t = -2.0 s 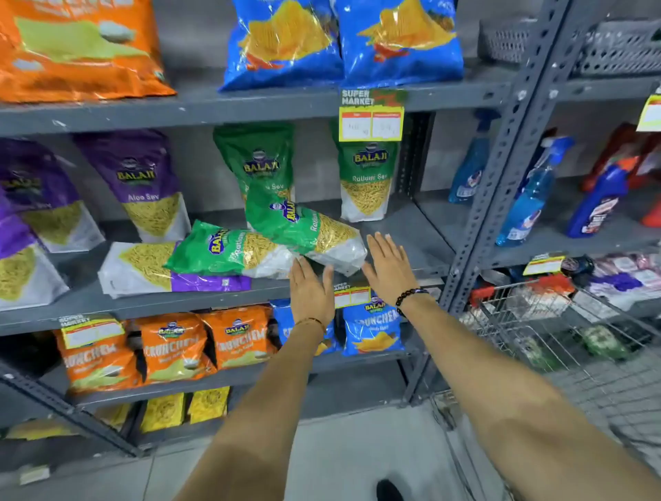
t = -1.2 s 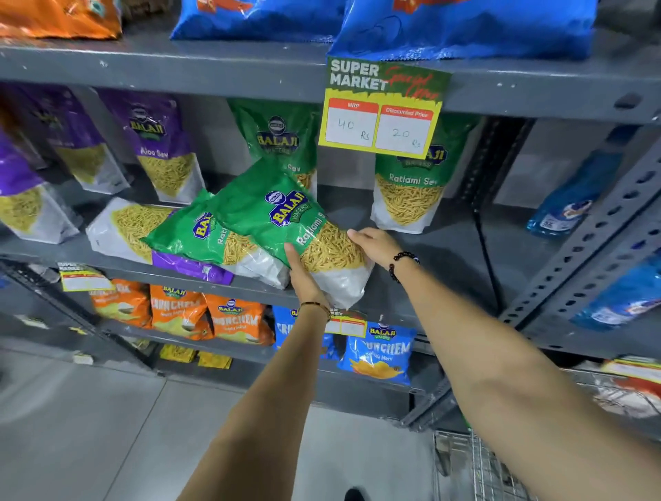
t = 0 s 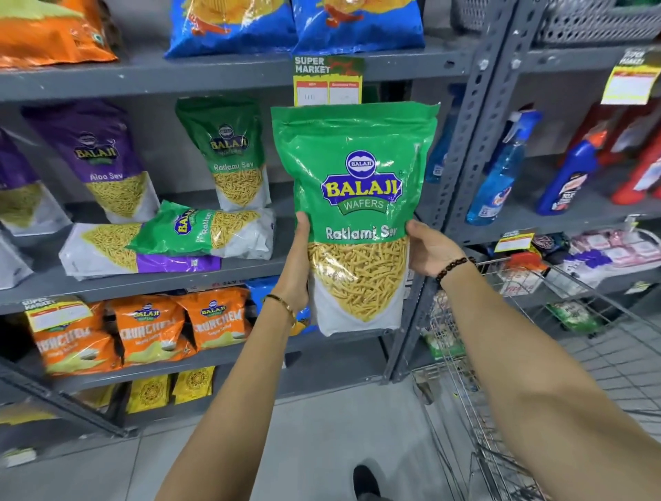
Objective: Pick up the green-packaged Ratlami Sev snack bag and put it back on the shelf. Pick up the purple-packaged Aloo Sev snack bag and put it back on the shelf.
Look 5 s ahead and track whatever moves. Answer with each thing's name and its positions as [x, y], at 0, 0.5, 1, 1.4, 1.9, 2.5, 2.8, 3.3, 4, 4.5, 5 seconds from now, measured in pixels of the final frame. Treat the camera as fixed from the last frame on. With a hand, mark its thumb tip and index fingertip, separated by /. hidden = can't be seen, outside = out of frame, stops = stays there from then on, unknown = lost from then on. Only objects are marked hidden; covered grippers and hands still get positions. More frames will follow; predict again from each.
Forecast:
green Ratlami Sev snack bag: [357, 217] [362, 192] [362, 179] stops
green Ratlami Sev snack bag: [203, 232] [203, 232] [203, 232] [203, 232] [203, 232] [207, 229] [210, 229] [217, 203] [209, 191] [238, 176] [249, 177]
left hand: [307, 214]/[334, 217] [332, 191]/[341, 196] [334, 175]/[337, 174] [318, 202]/[318, 207] [226, 240]/[237, 248] [192, 236]/[214, 254] [198, 239]/[219, 248] [194, 211]/[210, 224] [185, 201]/[201, 212] [212, 185]/[221, 187] [225, 195]/[225, 191]
right hand: [407, 227]/[382, 218] [391, 194]/[386, 189] [388, 175]/[384, 172] [390, 200]/[389, 208] [286, 218]/[290, 223] [228, 209]/[241, 214] [230, 212]/[248, 210] [259, 219]/[255, 218] [257, 214]/[253, 209] [276, 189]/[274, 187] [284, 195]/[282, 191]

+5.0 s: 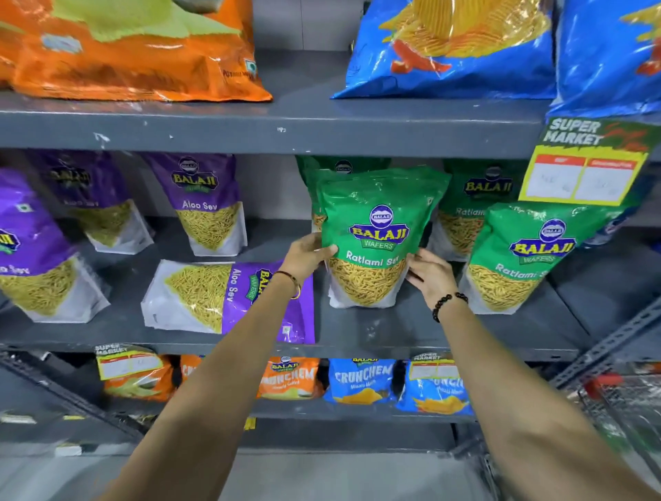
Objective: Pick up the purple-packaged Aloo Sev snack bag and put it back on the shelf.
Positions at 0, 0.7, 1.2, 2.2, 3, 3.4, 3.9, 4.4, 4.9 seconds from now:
green Ratlami Sev snack bag: [374, 240] [388, 244] stops
purple Aloo Sev snack bag: [227, 300] [217, 307] [207, 312] [18, 302] [168, 249] [184, 243] [168, 251] [164, 251] [161, 251]
left hand: [335, 253]/[332, 244] [207, 283]/[197, 274] [195, 306]/[183, 287] [29, 352]/[90, 315] [167, 276]/[170, 261] [177, 313]/[175, 295] [163, 313]/[160, 301] stops
right hand: [405, 261]/[401, 252] [294, 328]/[294, 326] [239, 324]/[247, 327] [126, 321]/[147, 291] [225, 255]/[222, 244] [219, 313]/[232, 284] [205, 314]/[228, 291] stops

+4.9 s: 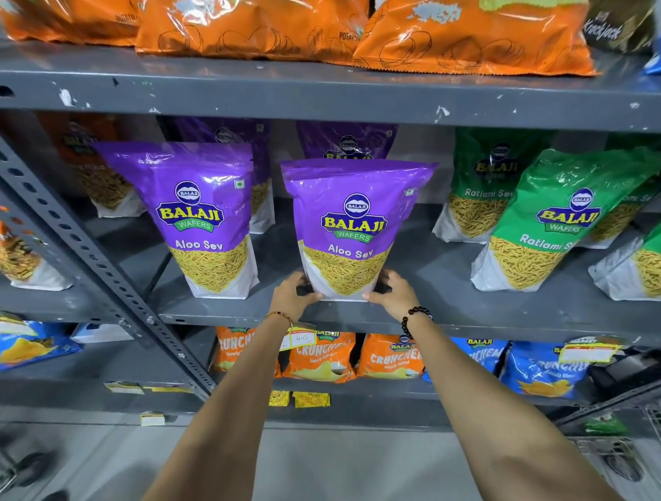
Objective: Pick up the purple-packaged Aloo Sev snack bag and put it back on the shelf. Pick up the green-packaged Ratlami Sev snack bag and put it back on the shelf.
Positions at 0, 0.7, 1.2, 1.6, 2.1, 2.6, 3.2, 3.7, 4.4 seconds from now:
green Ratlami Sev snack bag: [553, 221] [553, 221] [553, 221] [553, 221] [553, 221] [553, 221] [553, 221] [553, 221] [516, 223]
left hand: [320, 294]/[310, 277] [212, 314]/[201, 298] [208, 298]/[191, 275] [204, 295]/[192, 273] [203, 296]/[192, 274] [201, 313]/[182, 283] [346, 331]/[340, 303] [492, 290]/[461, 266] [483, 285]/[466, 267]
right hand: [362, 295]/[373, 273] [272, 317]/[293, 296] [231, 301]/[252, 269] [232, 299]/[254, 276] [231, 299]/[255, 275] [242, 313]/[272, 276] [415, 332]/[440, 318] [527, 294]/[559, 271] [512, 293]/[515, 271]

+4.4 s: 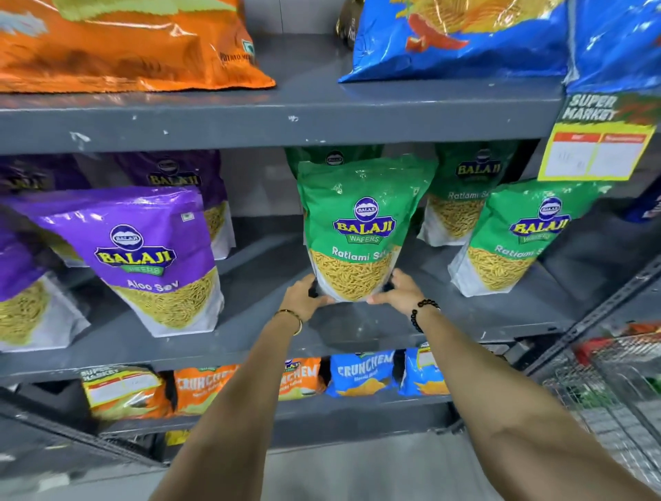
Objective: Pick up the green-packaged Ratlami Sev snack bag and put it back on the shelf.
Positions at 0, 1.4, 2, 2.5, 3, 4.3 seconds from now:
green Ratlami Sev snack bag: [359, 231] [357, 245] [353, 245] stops
left hand: [332, 299]/[322, 280] [331, 317]/[319, 298] [326, 316]/[316, 297] [325, 318]/[314, 299] [317, 327]/[296, 305] [475, 300]/[451, 279]
right hand: [363, 303]/[375, 278] [370, 320]/[372, 295] [365, 318]/[369, 295] [366, 317]/[370, 294] [383, 329]/[397, 298] [501, 297]/[502, 268]

